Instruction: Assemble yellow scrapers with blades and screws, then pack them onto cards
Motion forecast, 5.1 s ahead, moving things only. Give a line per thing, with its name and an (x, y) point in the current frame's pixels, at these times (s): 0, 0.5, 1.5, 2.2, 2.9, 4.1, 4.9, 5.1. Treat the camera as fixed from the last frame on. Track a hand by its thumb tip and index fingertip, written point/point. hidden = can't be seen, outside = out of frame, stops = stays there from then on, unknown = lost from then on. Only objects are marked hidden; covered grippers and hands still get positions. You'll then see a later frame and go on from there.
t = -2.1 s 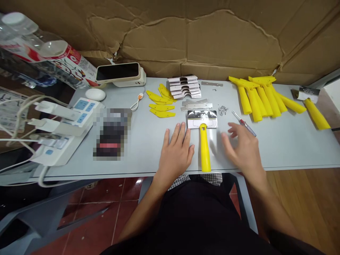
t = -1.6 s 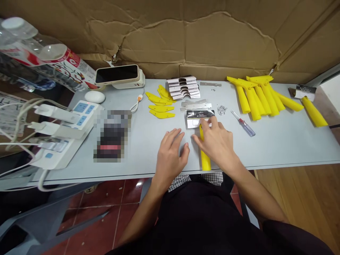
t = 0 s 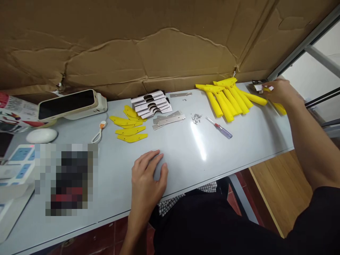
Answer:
yellow scraper with packaging card: (272, 98) (267, 98) hidden (264, 98) stops
yellow T-shaped scraper handle: (237, 96) (237, 96) (240, 86) (184, 149) stops
left hand: (163, 163)/(165, 155) (164, 163)/(166, 156) (164, 163)/(166, 156) (167, 163)/(166, 154) (162, 134)/(164, 135) (120, 118)/(122, 117) (166, 135)/(166, 129) (166, 136)/(166, 132)
right hand: (264, 90)/(264, 85) (260, 91)/(259, 91) (243, 89)/(248, 88) (181, 152)/(189, 151) (206, 101)/(206, 109) (209, 104)/(209, 107) (183, 118)/(182, 117) (185, 118)/(183, 118)

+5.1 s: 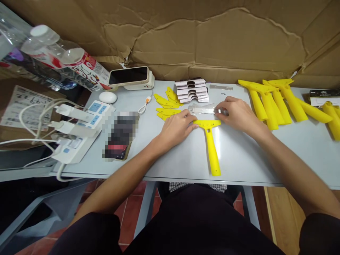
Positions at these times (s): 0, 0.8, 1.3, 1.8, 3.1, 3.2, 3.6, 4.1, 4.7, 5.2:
yellow T-shaped scraper handle: (211, 144) (216, 141) (215, 152) (214, 156) (212, 157) (213, 157) (213, 155) (213, 155) (216, 153) (217, 155)
flat steel scraper blade: (206, 110) (215, 107) (219, 123) (234, 137) (225, 123) (218, 128) (216, 127) (215, 129) (217, 123) (213, 129)
left hand: (196, 125)/(196, 121) (201, 122)/(197, 118) (205, 125)/(204, 122) (209, 128)/(208, 126) (209, 128)/(207, 126) (209, 128)/(207, 126) (208, 128)/(205, 124) (208, 127)/(205, 123) (210, 127)/(206, 122) (209, 128)/(205, 125)
right hand: (219, 113)/(217, 112) (222, 115)/(225, 111) (229, 116)/(228, 114) (224, 125)/(229, 107) (223, 131)/(230, 129) (221, 132)/(227, 131) (220, 130)/(218, 130) (220, 134)/(226, 125) (222, 124)/(226, 120) (215, 129)/(220, 127)

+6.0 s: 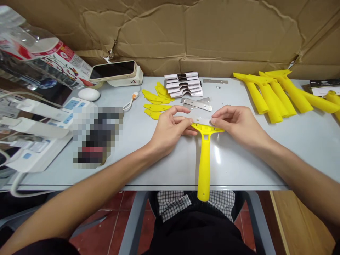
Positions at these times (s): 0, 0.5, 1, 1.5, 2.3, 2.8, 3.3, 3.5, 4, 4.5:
yellow T-shaped scraper handle: (205, 156) (204, 152) (209, 151) (210, 153) (214, 148) (214, 143) stops
flat steel scraper blade: (203, 121) (204, 117) (205, 118) (205, 119) (208, 115) (210, 112) stops
yellow plastic clamp plate: (156, 115) (156, 115) (156, 115) (156, 115) (156, 115) (160, 117) (159, 111) (160, 113) (182, 103) (205, 117)
left hand: (195, 120)/(190, 113) (193, 117)/(180, 113) (194, 117)/(186, 112) (194, 120)/(188, 112) (156, 108)/(162, 105) (165, 118)/(170, 116) (165, 111)/(173, 102) (166, 110)/(174, 100) (172, 100)/(166, 94) (194, 106)/(187, 108)
right hand: (206, 123)/(211, 121) (215, 121)/(219, 116) (214, 121)/(220, 114) (215, 122)/(219, 117) (222, 116)/(221, 113) (225, 113)/(225, 110) (225, 113)/(224, 110) (225, 113)/(224, 109) (223, 113)/(224, 109) (219, 113)/(224, 110)

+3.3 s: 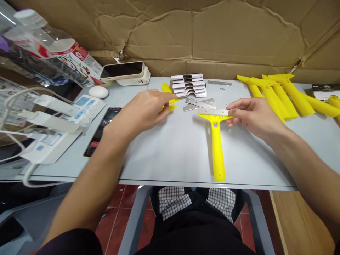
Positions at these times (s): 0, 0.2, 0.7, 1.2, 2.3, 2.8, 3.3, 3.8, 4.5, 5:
yellow plastic clamp plate: (168, 108) (171, 110) (192, 100) (213, 114) (214, 116) (216, 118) (214, 119) stops
left hand: (171, 110)/(178, 101) (172, 109)/(180, 99) (179, 99)/(174, 93) (200, 106)/(192, 107) (202, 107)/(197, 109) (206, 113)/(200, 114) (202, 115)/(194, 107) (199, 115)/(193, 109) (203, 116)/(200, 120) (202, 117)/(201, 122)
right hand: (228, 114)/(227, 110) (228, 113)/(227, 110) (226, 113)/(228, 110) (223, 113)/(228, 110) (220, 114)/(225, 112) (220, 113)/(224, 113) (220, 114)/(223, 114) (218, 116)/(223, 116) (218, 121)/(225, 114) (218, 120)/(225, 114)

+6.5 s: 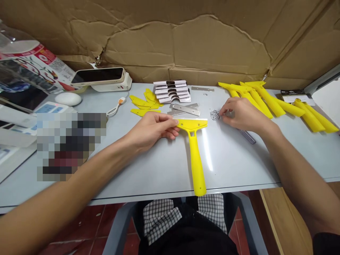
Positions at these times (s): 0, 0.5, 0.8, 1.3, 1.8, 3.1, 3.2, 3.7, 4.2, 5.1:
yellow T-shaped scraper handle: (195, 152) (195, 152) (195, 152) (197, 152) (201, 154) (206, 162) (206, 162) (205, 158) (205, 152) (203, 152)
flat steel scraper blade: (192, 120) (192, 119) (192, 118) (193, 119) (193, 121) (195, 127) (195, 127) (195, 125) (194, 119) (194, 119)
yellow plastic clamp plate: (192, 125) (192, 124) (192, 124) (193, 125) (195, 127) (199, 133) (199, 133) (198, 131) (196, 124) (196, 125)
small silver screw: hidden hidden hidden (219, 115) (205, 122) (190, 132) (190, 132) (191, 130) (190, 128) (188, 125)
left hand: (182, 122)/(179, 129) (182, 122)/(179, 128) (181, 121)/(179, 128) (182, 122)/(181, 128) (186, 124)/(185, 131) (192, 130)/(192, 138) (192, 131)/(192, 138) (190, 127)/(189, 135) (186, 123)/(185, 132) (186, 122)/(186, 131)
right hand: (226, 117)/(220, 117) (224, 116)/(220, 119) (223, 117)/(220, 119) (224, 115)/(222, 118) (208, 122)/(208, 123) (209, 132)/(189, 138) (208, 132)/(187, 138) (209, 128)/(191, 127) (196, 135)/(188, 131) (202, 123)/(197, 115)

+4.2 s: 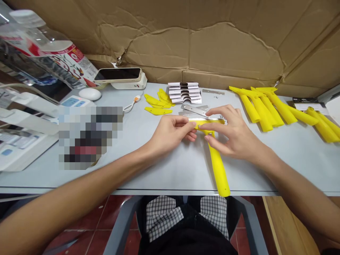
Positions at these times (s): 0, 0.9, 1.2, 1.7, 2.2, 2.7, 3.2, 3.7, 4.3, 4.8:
yellow T-shaped scraper handle: (215, 153) (214, 153) (211, 154) (207, 144) (198, 137) (200, 134) (194, 137) (190, 141) stops
flat steel scraper blade: (206, 120) (206, 120) (208, 121) (214, 113) (214, 112) (213, 111) (212, 111) (213, 114) stops
yellow plastic clamp plate: (208, 125) (208, 126) (208, 126) (212, 119) (212, 118) (215, 116) (209, 113) hidden hidden hidden
small silver screw: (201, 129) (201, 125) (200, 126) (205, 115) hidden hidden hidden hidden hidden hidden
left hand: (199, 123)/(197, 132) (198, 123)/(197, 131) (199, 122)/(198, 129) (210, 128)/(196, 106) (203, 134)/(210, 113) (212, 130)/(213, 111) (212, 134)/(208, 129) (204, 137)/(196, 139) (206, 136)/(199, 137) (205, 136)/(198, 135)
right hand: (207, 136)/(200, 131) (214, 125)/(209, 116) (212, 125)/(214, 118) (216, 121)/(222, 112) (216, 121)/(224, 114) (218, 121)/(227, 113) (235, 93)/(230, 108) (237, 117)/(230, 117) (231, 118)/(228, 119) (232, 115)/(229, 118)

